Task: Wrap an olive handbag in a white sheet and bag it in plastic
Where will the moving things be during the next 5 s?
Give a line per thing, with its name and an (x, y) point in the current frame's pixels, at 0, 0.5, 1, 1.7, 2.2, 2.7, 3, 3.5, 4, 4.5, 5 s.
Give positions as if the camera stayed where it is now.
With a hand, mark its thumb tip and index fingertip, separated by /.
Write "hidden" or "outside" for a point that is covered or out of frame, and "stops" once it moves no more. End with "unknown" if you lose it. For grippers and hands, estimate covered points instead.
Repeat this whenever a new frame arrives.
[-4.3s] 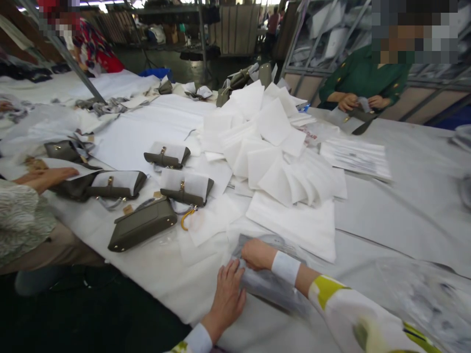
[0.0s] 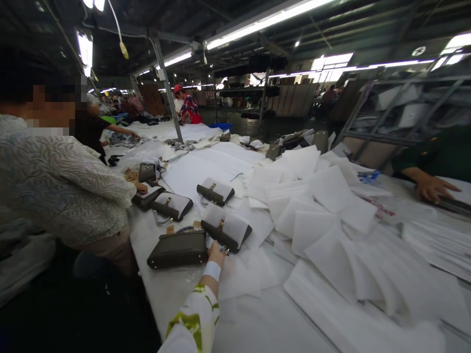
olive handbag with gold clasp: (225, 227) (234, 214) (305, 346) outside outside outside outside outside stops
left hand: (218, 230)/(220, 232) (231, 208)/(232, 215) (301, 341)/(285, 345) outside/(259, 335) (275, 348)/(266, 342) outside/(267, 346) outside/(267, 345) (260, 286)/(255, 279) (289, 230)/(271, 208) (287, 231)/(280, 221) (289, 236)/(283, 230)

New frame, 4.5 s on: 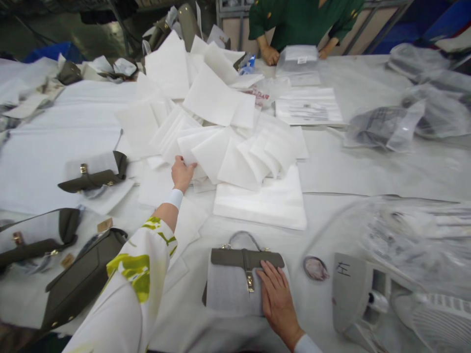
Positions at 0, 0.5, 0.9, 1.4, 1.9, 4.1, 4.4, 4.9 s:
olive handbag with gold clasp: (244, 281) (244, 281) (244, 281) (244, 281) (244, 281) (244, 281) (244, 281) (241, 306)
white foam sheet: hidden hidden hidden hidden hidden (253, 304) (256, 283) (279, 254)
left hand: (195, 164)/(184, 159) (197, 168)/(190, 166) (205, 185)/(203, 186) (240, 289)/(243, 284) (242, 289)/(244, 281) (221, 311)/(216, 303) (227, 271)/(217, 256) (230, 256)/(223, 247)
right hand: (265, 286)/(256, 271) (265, 287)/(256, 272) (251, 291)/(254, 270) (253, 289)/(254, 272) (256, 290)/(254, 271) (286, 307)/(290, 278) (287, 280)/(289, 260) (306, 263)/(310, 247)

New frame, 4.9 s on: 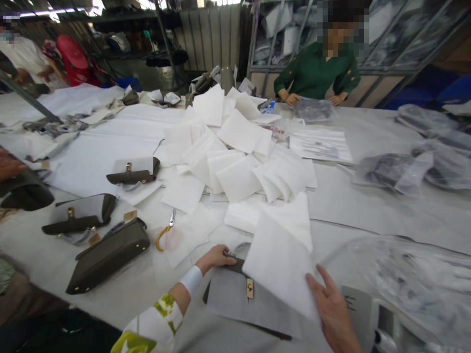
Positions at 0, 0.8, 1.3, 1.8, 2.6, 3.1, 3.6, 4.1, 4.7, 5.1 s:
white foam sheet: (281, 265) (251, 301) (252, 309) (262, 324) (252, 319) (251, 316) (250, 302) (236, 297) hidden hidden
left hand: (236, 258)/(231, 250) (227, 254)/(224, 248) (234, 283)/(229, 264) (251, 344)/(261, 306) outside/(249, 325) outside/(252, 323) (238, 321)/(248, 312) (248, 233)/(250, 212) (262, 222)/(251, 222) (258, 218)/(256, 221)
right hand: (306, 273)/(312, 266) (277, 295)/(283, 283) (278, 304)/(289, 288) (323, 309)/(314, 294) (273, 350)/(279, 324) (262, 345)/(259, 325) (275, 298)/(271, 299) (278, 239)/(269, 237) (270, 225)/(270, 232) (268, 227)/(271, 231)

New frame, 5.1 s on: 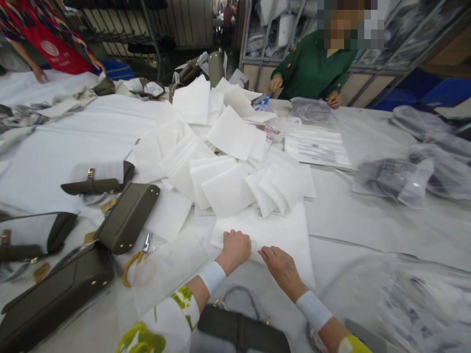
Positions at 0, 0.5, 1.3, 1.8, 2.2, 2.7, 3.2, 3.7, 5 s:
clear plastic bag with barcode: (263, 238) (259, 236) (252, 251) (244, 279) (239, 285) (235, 306) (234, 295) (227, 287) (224, 285)
left hand: (248, 240)/(246, 243) (209, 245)/(223, 236) (209, 262)/(200, 260) (202, 308)/(196, 308) (189, 325)/(182, 340) (186, 338)/(197, 318) (192, 339)/(199, 341) (203, 324)/(199, 334) outside
right hand: (260, 253)/(264, 257) (293, 274)/(285, 269) (292, 280)/(292, 274) (285, 333)/(283, 338) (284, 336)/(293, 352) unknown

